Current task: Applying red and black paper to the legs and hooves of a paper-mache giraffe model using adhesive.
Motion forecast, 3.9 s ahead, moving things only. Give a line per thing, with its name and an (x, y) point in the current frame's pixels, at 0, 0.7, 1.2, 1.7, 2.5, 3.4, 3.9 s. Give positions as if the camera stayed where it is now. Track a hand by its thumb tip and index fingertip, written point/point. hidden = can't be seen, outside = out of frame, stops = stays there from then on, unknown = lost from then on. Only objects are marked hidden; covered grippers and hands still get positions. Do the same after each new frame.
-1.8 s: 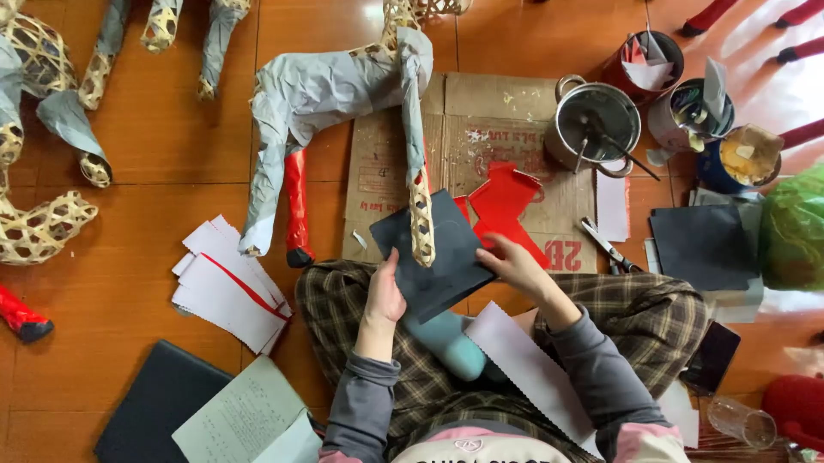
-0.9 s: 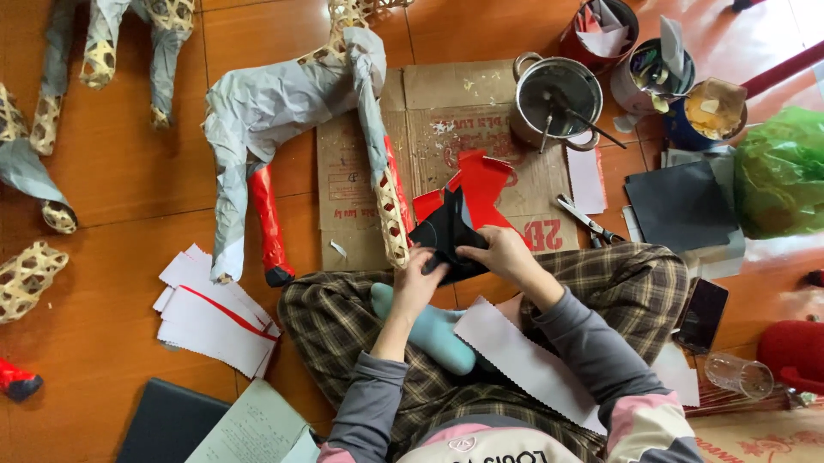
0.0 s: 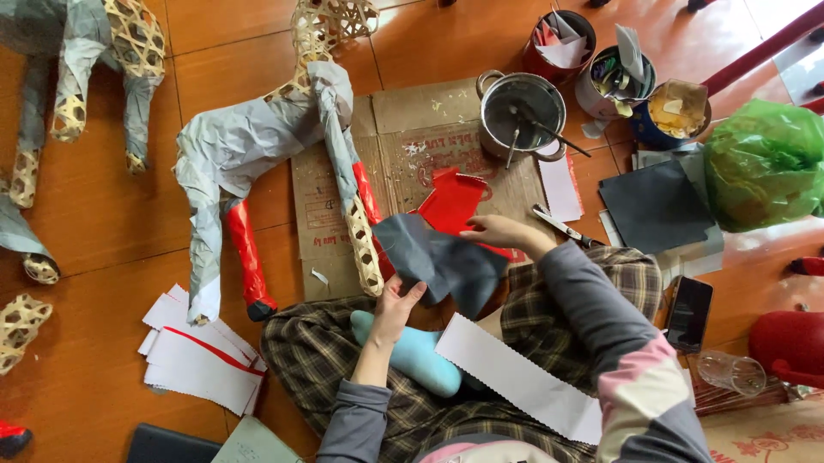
black paper sheet: (418, 255) (440, 259) (424, 256) (380, 279) (341, 280) (362, 271) (368, 278)
black paper sheet: (466, 273) (621, 212) (612, 166) stops
left hand: (428, 283)/(424, 275) (422, 278)/(425, 272) (412, 287)/(401, 265) (326, 305)/(356, 282) (317, 299)/(354, 278) (347, 240)/(343, 237) (369, 239)/(359, 227)
right hand: (461, 235)/(466, 225) (656, 207)/(662, 202) (451, 262)/(434, 233) (408, 284)/(407, 276) (366, 275)/(369, 270) (355, 249)/(357, 225) (359, 253)/(355, 233)

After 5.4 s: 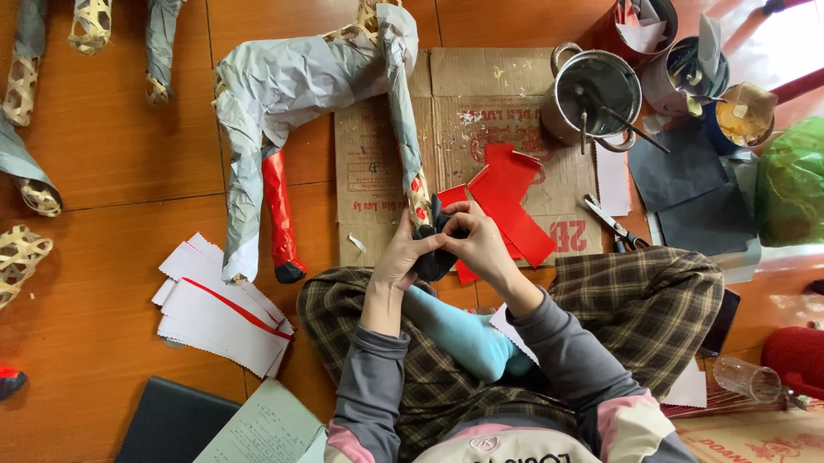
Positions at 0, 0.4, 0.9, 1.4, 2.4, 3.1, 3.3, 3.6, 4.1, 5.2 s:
paper-mache giraffe model: (315, 77) (313, 76) (315, 80) (311, 79) (345, 81) (352, 70) (347, 65) (346, 61) (341, 68) (313, 98)
black paper sheet: (435, 250) (440, 244) (434, 256) (428, 256) (438, 263) (442, 268) (440, 264) (442, 261) (441, 263) (424, 291)
red paper strip with white back: (514, 333) (514, 333) (514, 333) (514, 333) (575, 366) (575, 234) (580, 232) (624, 172) (566, 210) (533, 271)
left hand: (453, 234)/(431, 197) (451, 230)/(431, 199) (443, 227)/(424, 201) (448, 225)/(434, 218) (451, 235)/(442, 217) (455, 236)/(453, 218) (454, 233)/(451, 218) (456, 229)/(452, 218) (459, 231)/(449, 216) (390, 227)/(416, 225)
right hand: (434, 240)/(443, 238) (465, 258)/(466, 245) (431, 228)/(437, 224) (448, 216)/(441, 197) (565, 338)/(575, 335) (534, 114)/(535, 122) (593, 96)/(594, 102) (592, 95)/(591, 93) (562, 124)/(558, 99) (429, 292)/(416, 252)

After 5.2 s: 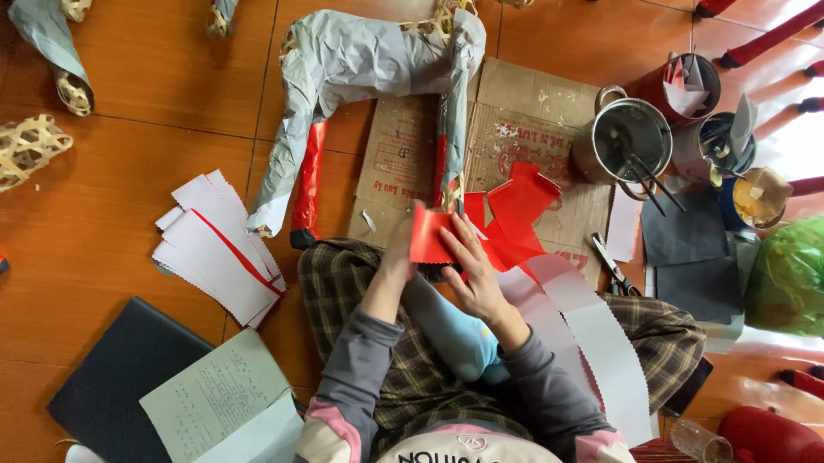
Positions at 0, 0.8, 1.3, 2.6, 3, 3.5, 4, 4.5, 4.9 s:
paper-mache giraffe model: (380, 62) (405, 55) (405, 55) (404, 54) (400, 47) (402, 51) stops
black paper sheet: (434, 271) (456, 268) (456, 268) hidden (457, 267) (447, 272) stops
red paper strip with white back: (547, 273) (586, 273) (596, 271) (600, 284) (582, 281) (405, 194) (575, 155) (545, 184) (543, 179)
left hand: (419, 202)/(441, 208) (452, 232)/(445, 224) (445, 226)/(426, 209) (472, 240)/(453, 206) (464, 226)/(441, 194) (356, 166)/(299, 130) (588, 193)/(664, 158) (492, 212)/(451, 183) (465, 223)/(448, 190)
right hand: (443, 270)/(440, 230) (500, 250)/(494, 259) (494, 241)/(489, 240) (451, 207)/(450, 221) (438, 215)/(437, 216) (437, 203)/(437, 203) (460, 222)/(478, 215) (471, 207)/(466, 219) (448, 194)/(440, 202)

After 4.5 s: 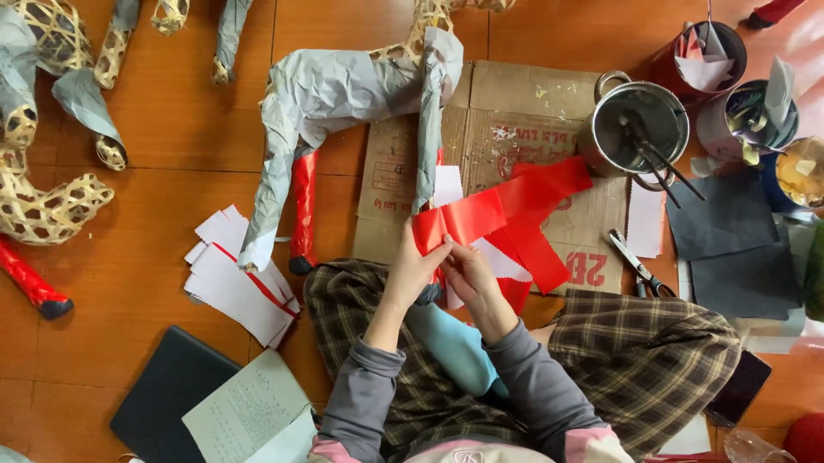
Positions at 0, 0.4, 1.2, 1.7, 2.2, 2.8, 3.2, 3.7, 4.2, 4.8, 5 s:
black paper sheet: (427, 295) (429, 293) (425, 296) (425, 294) (420, 294) (424, 299) (416, 302) (420, 299) (415, 306) (420, 299) (421, 301)
red paper strip with white back: (496, 208) (497, 203) (486, 207) (469, 202) (365, 119) (446, 180) (480, 196) (478, 200) (390, 189) (473, 170) (457, 175)
left hand: (458, 235)/(421, 208) (433, 248)/(417, 216) (358, 185)/(304, 162) (400, 229)/(416, 257) (408, 150)/(393, 137) (445, 207)/(420, 189) (438, 224)/(413, 202) (447, 231)/(419, 194) (405, 189)/(347, 154) (425, 176)/(399, 159) (450, 191)/(425, 174)
right hand: (443, 229)/(440, 241) (418, 219)/(417, 226) (402, 215)/(409, 217) (399, 206)/(407, 209) (405, 232)/(437, 182) (440, 210)/(448, 227) (532, 188)/(532, 190) (405, 193)/(420, 209) (404, 190)/(406, 190) (441, 186)/(447, 205) (443, 179)/(454, 202)

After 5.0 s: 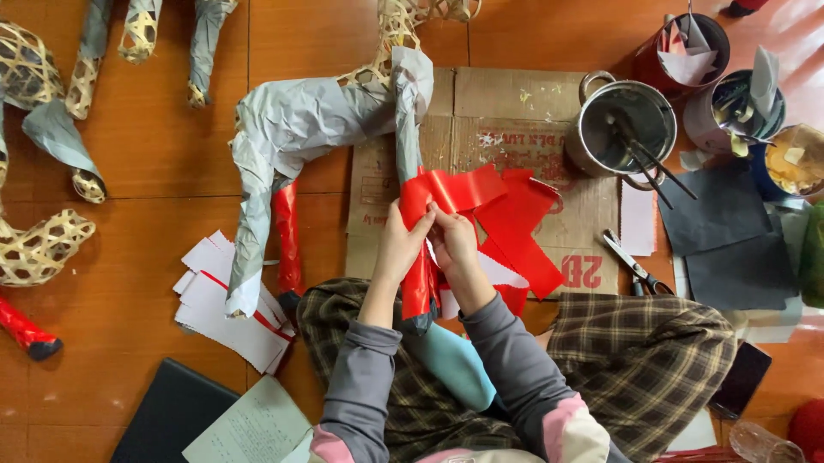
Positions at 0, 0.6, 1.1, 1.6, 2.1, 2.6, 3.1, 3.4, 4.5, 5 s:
red paper strip with white back: (444, 193) (404, 210) (387, 191) (438, 165) (417, 192) (408, 208) (411, 204) (416, 218) (413, 211) (411, 212)
thin glue applicator stick: (646, 176) (646, 176) (646, 176) (646, 176) (646, 176) (646, 176) (646, 176) (640, 154) (561, 164) (414, 179)
left hand: (438, 211)/(412, 193) (429, 221)/(400, 182) (353, 157)/(304, 124) (433, 139)/(388, 102) (428, 181)/(397, 157) (432, 191)/(397, 146) (396, 146)/(361, 115) (411, 147)/(402, 120) (403, 156)/(397, 120) (397, 173)/(387, 127)
right hand: (430, 197)/(443, 220) (396, 175)/(397, 186) (401, 167)/(399, 170) (425, 166)/(423, 186) (427, 183)/(427, 193) (396, 143)/(401, 155) (425, 132)/(424, 128) (622, 175)/(620, 176) (573, 198)/(558, 202) (460, 207)/(446, 193)

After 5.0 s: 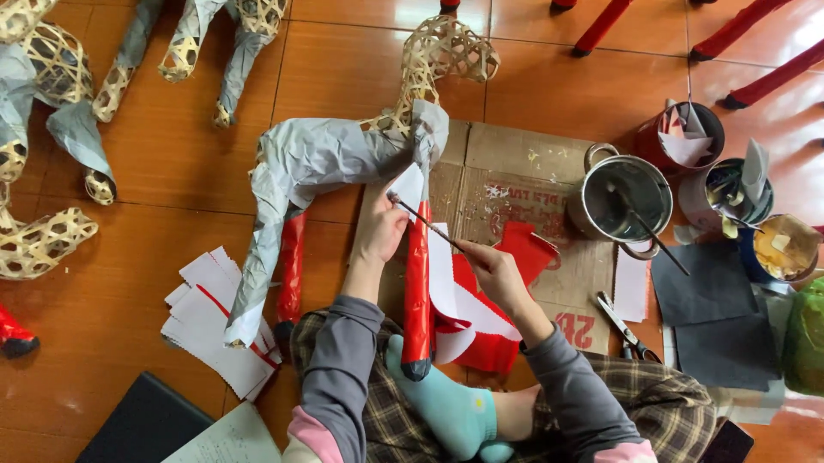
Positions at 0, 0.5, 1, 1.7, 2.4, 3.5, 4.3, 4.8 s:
paper-mache giraffe model: (350, 154) (351, 155) (349, 157) (348, 156) (348, 156) (351, 164) (438, 138) (438, 138)
black paper sheet: (416, 369) (415, 371) (421, 370) (418, 369) (425, 369) (606, 309) stops
red paper strip with white back: (417, 251) (417, 251) (422, 255) (421, 267) (422, 285) (558, 218) stops
red paper strip with white back: (463, 305) (463, 305) (463, 305) (463, 305) (463, 305) (465, 318) outside outside
thin glue applicator stick: (431, 226) (448, 203) (653, 242) stops
left hand: (412, 215)/(407, 170) (410, 224)/(406, 177) (425, 186)/(422, 163) (435, 203)/(410, 191) (442, 236)/(406, 190) (195, 360)/(216, 330) (462, 397)/(475, 386) outside/(489, 424)
right hand: (468, 254)/(456, 240) (481, 238)/(468, 221) (626, 239)/(619, 225) (432, 205)/(433, 210) (406, 180)/(416, 197) (465, 335)/(459, 330) outside outside

